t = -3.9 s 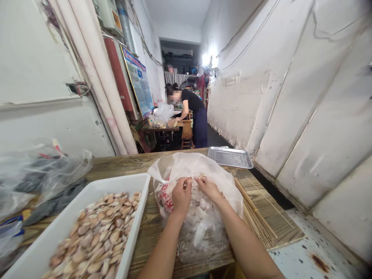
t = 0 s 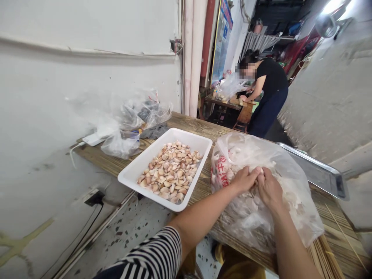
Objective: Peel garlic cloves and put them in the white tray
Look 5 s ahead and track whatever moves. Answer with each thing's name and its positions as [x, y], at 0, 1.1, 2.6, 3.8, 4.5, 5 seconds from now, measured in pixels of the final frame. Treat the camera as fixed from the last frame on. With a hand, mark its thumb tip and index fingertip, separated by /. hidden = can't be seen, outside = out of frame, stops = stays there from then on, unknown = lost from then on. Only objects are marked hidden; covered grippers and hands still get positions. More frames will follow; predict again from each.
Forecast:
white garlic bulb: [259, 170] [254, 173] [251, 171] [258, 171] [254, 170] [253, 171]
left hand: [258, 169]/[253, 171] [250, 165]/[252, 171] [249, 164]/[247, 172] unknown
right hand: [259, 172]/[257, 170] [262, 169]/[255, 170] [251, 174]/[248, 170] [257, 174]/[259, 167] [257, 173]/[254, 165] [257, 171]/[252, 169]

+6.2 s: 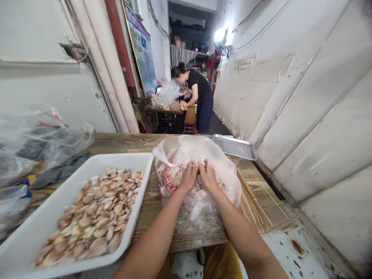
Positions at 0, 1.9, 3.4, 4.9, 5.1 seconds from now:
right hand: [201, 163]/[199, 163] [201, 164]/[200, 168] [206, 162]/[206, 165] [200, 169]/[197, 162] [199, 171]/[195, 169]

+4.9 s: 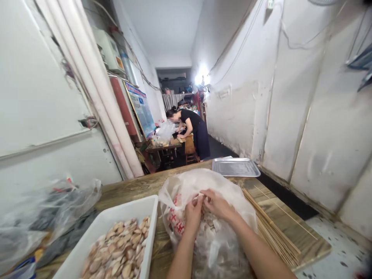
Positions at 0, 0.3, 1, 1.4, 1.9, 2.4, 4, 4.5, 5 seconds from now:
right hand: [205, 200]/[200, 193] [204, 202]/[199, 201] [202, 201]/[200, 201] [199, 200]/[197, 200] [208, 189]/[207, 193] [208, 187]/[207, 192] [208, 188]/[206, 191] [201, 195]/[199, 197] [204, 189]/[202, 194]

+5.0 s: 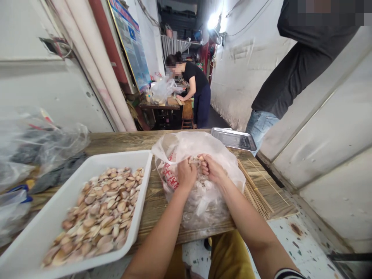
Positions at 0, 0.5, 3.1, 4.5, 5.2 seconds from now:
left hand: [191, 161]/[193, 158] [192, 157]/[194, 160] [197, 170]/[196, 168] [193, 160]/[194, 161] [132, 170]/[133, 173]

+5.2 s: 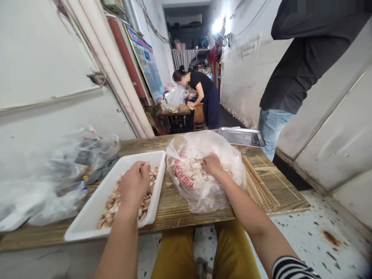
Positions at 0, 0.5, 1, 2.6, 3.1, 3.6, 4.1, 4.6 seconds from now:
left hand: [148, 164]/[150, 167] [200, 165]/[200, 161] [203, 159]/[203, 157] [199, 156]/[203, 159] [198, 156]/[201, 160] [200, 158]/[202, 161] [197, 157]/[199, 160] [199, 160]/[201, 162]
right hand: [204, 164]/[204, 163] [205, 159]/[201, 156] [204, 155]/[203, 151] [208, 154]/[206, 157] [208, 152]/[208, 157] [203, 155]/[203, 157] [201, 159]/[199, 158] [204, 156]/[205, 153]

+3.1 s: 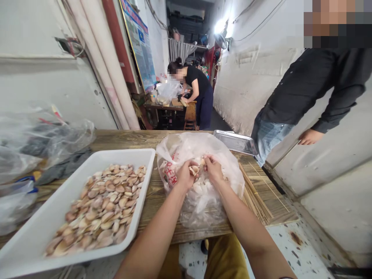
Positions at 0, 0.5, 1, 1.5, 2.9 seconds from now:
small cluster of garlic cloves: [195, 169] [198, 165] [194, 163] [203, 158] [193, 170]
right hand: [205, 156]/[203, 161] [200, 159]/[199, 161] [197, 164]/[195, 161] [200, 161]/[202, 157] [207, 155]/[203, 155]

